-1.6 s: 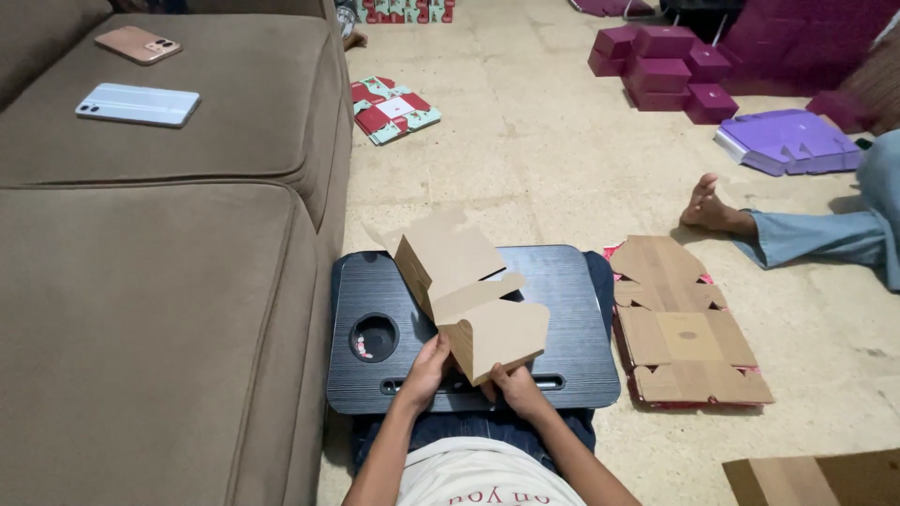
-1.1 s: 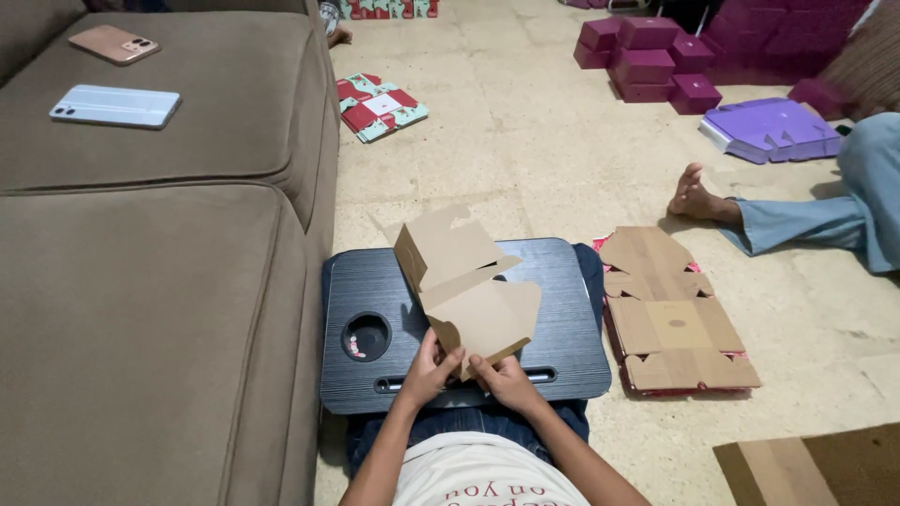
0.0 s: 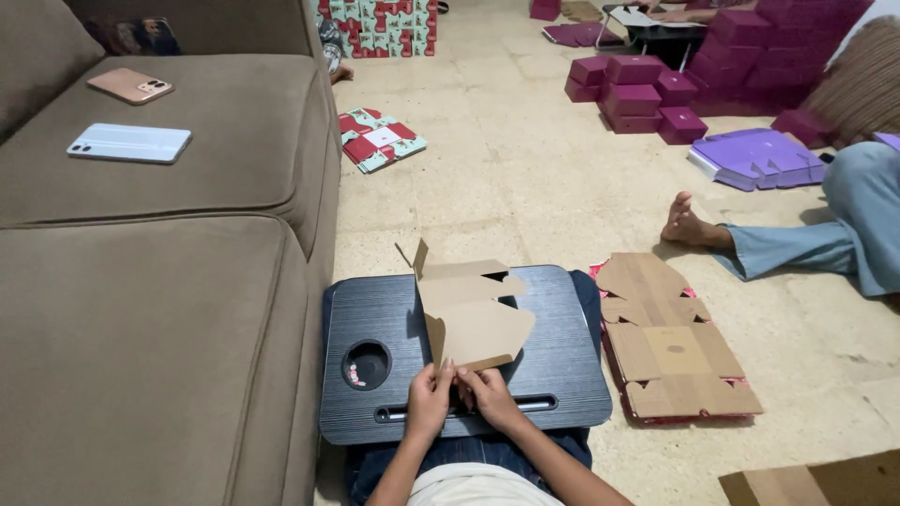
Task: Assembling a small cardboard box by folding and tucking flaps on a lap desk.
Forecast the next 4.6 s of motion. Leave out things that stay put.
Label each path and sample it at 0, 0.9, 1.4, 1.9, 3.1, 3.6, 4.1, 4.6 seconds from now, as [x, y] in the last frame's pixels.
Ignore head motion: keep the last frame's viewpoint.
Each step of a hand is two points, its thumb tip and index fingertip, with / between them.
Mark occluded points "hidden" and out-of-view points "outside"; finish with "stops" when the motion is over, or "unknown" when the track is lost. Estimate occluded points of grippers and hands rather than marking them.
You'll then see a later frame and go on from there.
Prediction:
wood-grain cardboard box: [470, 312] [472, 312] [469, 315] [461, 309] [520, 328] [520, 337] [517, 343] [512, 337]
left hand: [450, 362]/[450, 384] [441, 358]/[450, 378] [438, 358]/[450, 382] [437, 359]/[448, 368] [456, 373]/[456, 378] [440, 361]/[439, 377] [438, 358]/[441, 382] [433, 356]/[445, 379]
right hand: [459, 368]/[463, 394] [471, 357]/[468, 385] [474, 357]/[473, 388] [467, 362]/[468, 388] [459, 366]/[462, 387] [465, 358]/[459, 381] [463, 359]/[459, 381] [474, 355]/[459, 380]

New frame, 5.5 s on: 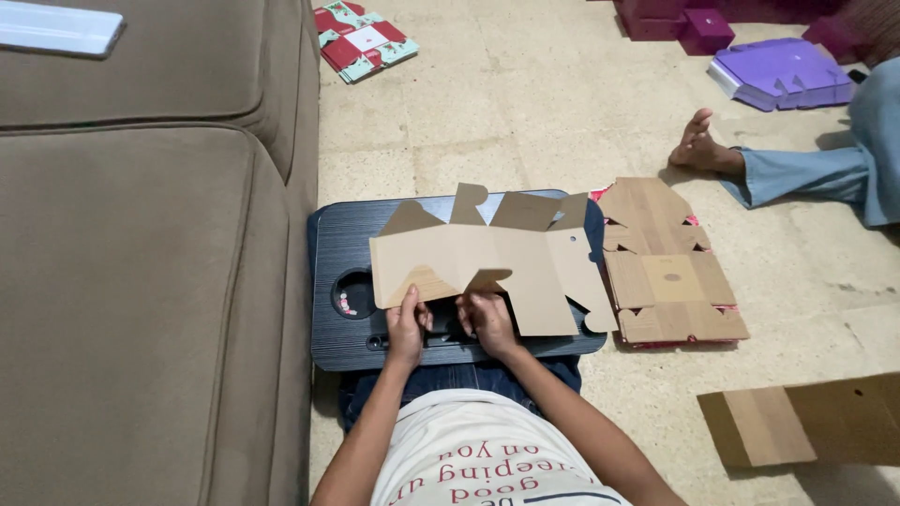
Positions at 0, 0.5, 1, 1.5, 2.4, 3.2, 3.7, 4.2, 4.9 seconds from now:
wood-grain cardboard box: [489, 261] [481, 266] [475, 266] [465, 265] [459, 261] [445, 257] [439, 259] [434, 256] [432, 256]
left hand: [413, 285]/[425, 308] [454, 302]/[455, 314] [455, 299]/[454, 317] [428, 289]/[428, 309] [436, 292]/[443, 308] [442, 289]/[449, 307] [435, 288]/[443, 304] [428, 285]/[438, 302] [426, 284]/[436, 299]
right hand: [474, 294]/[453, 303] [457, 298]/[453, 321] [460, 293]/[455, 319] [466, 285]/[459, 320] [467, 292]/[461, 313] [469, 289]/[462, 312] [474, 285]/[464, 310] [479, 280]/[469, 303] [486, 275]/[479, 300]

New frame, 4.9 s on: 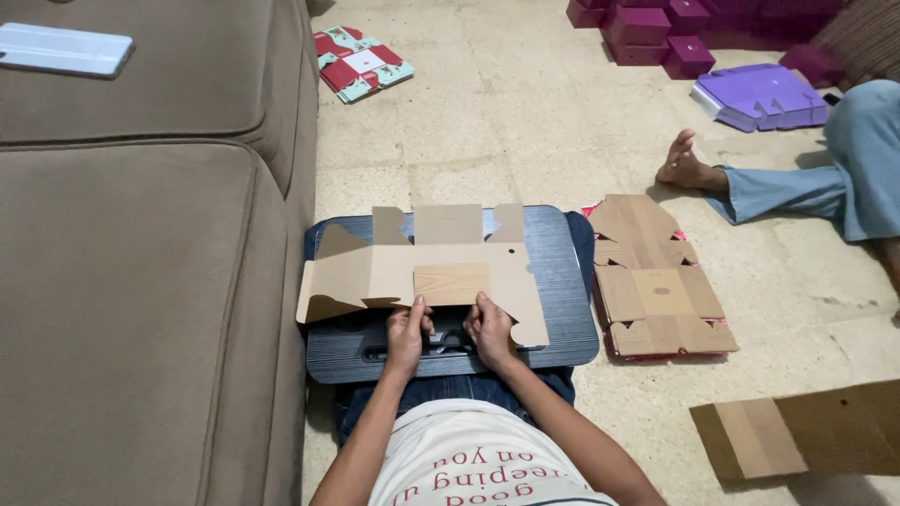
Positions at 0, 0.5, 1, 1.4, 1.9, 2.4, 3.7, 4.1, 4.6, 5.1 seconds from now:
wood-grain cardboard box: [426, 270] [422, 274] [424, 266] [422, 268] [420, 266] [418, 279] [430, 265] [468, 248] [472, 246] [448, 197]
left hand: [420, 297]/[430, 313] [422, 298]/[428, 312] [431, 303]/[436, 316] [428, 300]/[435, 315] [421, 298]/[430, 316] [379, 311]/[379, 327] [467, 235]/[475, 239] [483, 218]/[491, 222] [477, 220]/[486, 223] [494, 252]/[482, 248]
right hand: [480, 288]/[473, 313] [480, 307]/[483, 323] [503, 295]/[495, 310] [513, 290]/[499, 310] [528, 288]/[518, 317] [548, 292]/[544, 308] [519, 234]/[524, 220] [519, 222]/[515, 207] [520, 237]/[503, 219] [524, 240]/[522, 232]

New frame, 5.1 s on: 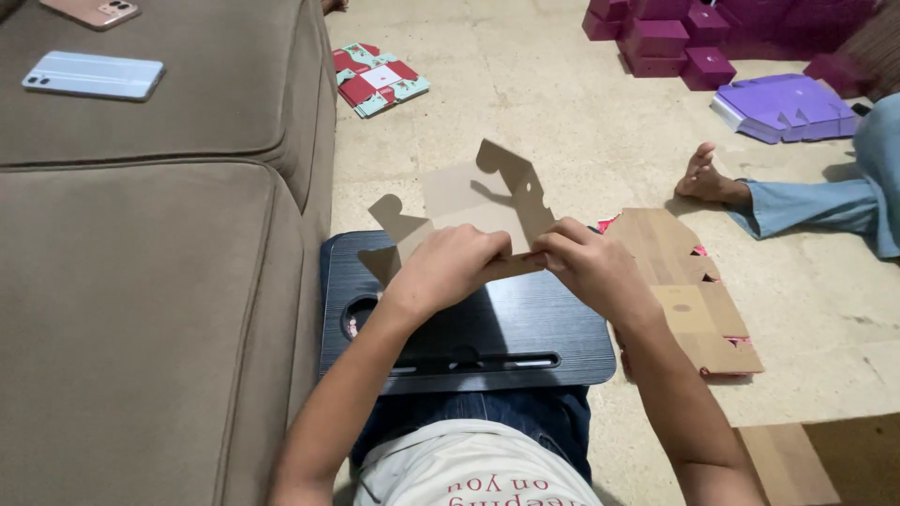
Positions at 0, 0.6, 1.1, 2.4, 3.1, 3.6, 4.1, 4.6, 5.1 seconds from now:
wood-grain cardboard box: [464, 214] [480, 218] [461, 241] [458, 303] [459, 295] [432, 303] [505, 305] stops
left hand: [510, 270]/[497, 264] [403, 175]/[471, 210] [489, 258]/[479, 246] [492, 333]/[491, 317] [517, 351]/[491, 302] [471, 346]/[447, 312] [462, 336]/[462, 320] [464, 290]/[443, 251] [457, 286]/[439, 240]
right hand: [539, 256]/[537, 248] [557, 260]/[551, 272] [509, 287]/[531, 260] [536, 336]/[533, 354] [516, 308]/[515, 320] [452, 360]/[453, 372] [451, 381]/[451, 389] [467, 380]/[466, 386] [491, 368]/[488, 371]

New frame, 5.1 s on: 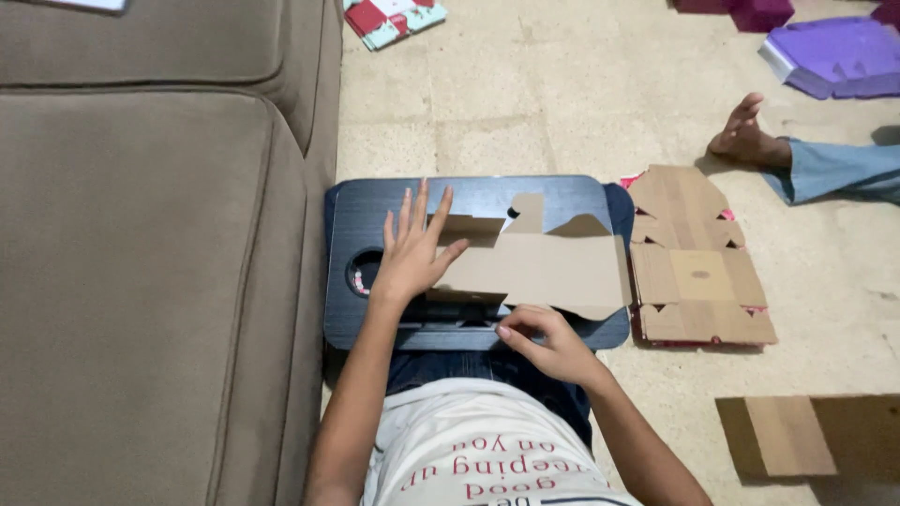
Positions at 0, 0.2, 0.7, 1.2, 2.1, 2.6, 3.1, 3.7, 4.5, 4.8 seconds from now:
wood-grain cardboard box: [517, 263] [517, 263] [522, 260] [507, 245] [525, 237] [532, 222] [525, 228] [516, 229] [555, 168] [531, 202]
left hand: [468, 243]/[451, 192] [472, 304]/[461, 255] [447, 291]/[445, 284] [471, 274]/[470, 272] [459, 237]/[454, 241] [465, 232]/[466, 234] [461, 237]/[462, 238] [466, 244]/[464, 247] [523, 287]/[508, 251] [444, 240]/[460, 204]
right hand: [500, 329]/[496, 331] [540, 313]/[535, 292] [552, 310]/[552, 297] [573, 275]/[568, 253] [549, 234]/[565, 202] [543, 229]/[546, 203] [535, 249]/[528, 216] [517, 266]/[500, 240] [521, 229]/[529, 219] [517, 231]/[519, 233]

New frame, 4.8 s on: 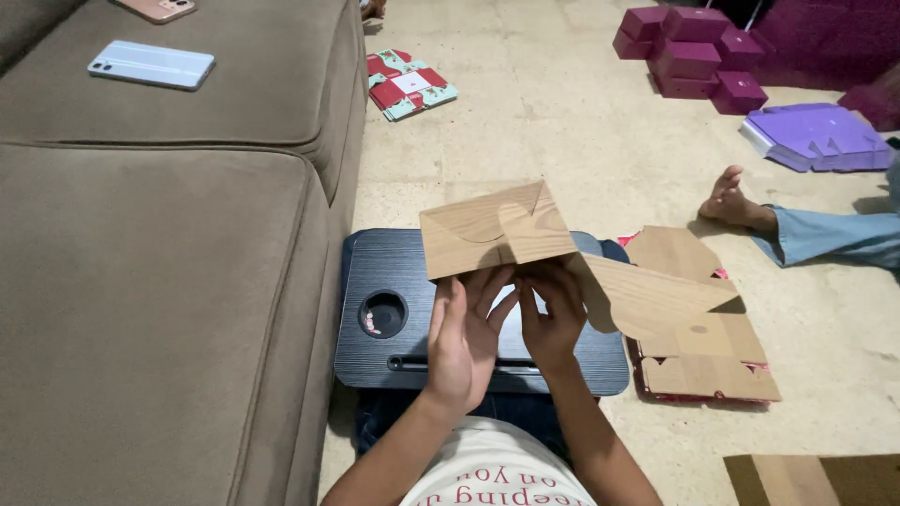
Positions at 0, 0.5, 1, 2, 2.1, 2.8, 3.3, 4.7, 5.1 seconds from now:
wood-grain cardboard box: [534, 250] [506, 268] [513, 279] [505, 276] [503, 276] [506, 280] [489, 282] stops
left hand: [457, 280]/[472, 250] [477, 301]/[475, 328] [478, 322]/[486, 308] [498, 314]/[505, 300] [497, 308]/[506, 295] [485, 306]/[461, 266] [437, 268]/[446, 251] [449, 268]/[457, 246] [448, 270]/[456, 248]
right hand: [522, 278]/[524, 279] [554, 330]/[526, 341] [555, 317]/[558, 314] [521, 308]/[540, 306] [516, 302]/[529, 302] [467, 306]/[483, 285] [520, 288]/[534, 285] [536, 271]/[526, 252] [536, 268]/[527, 250]

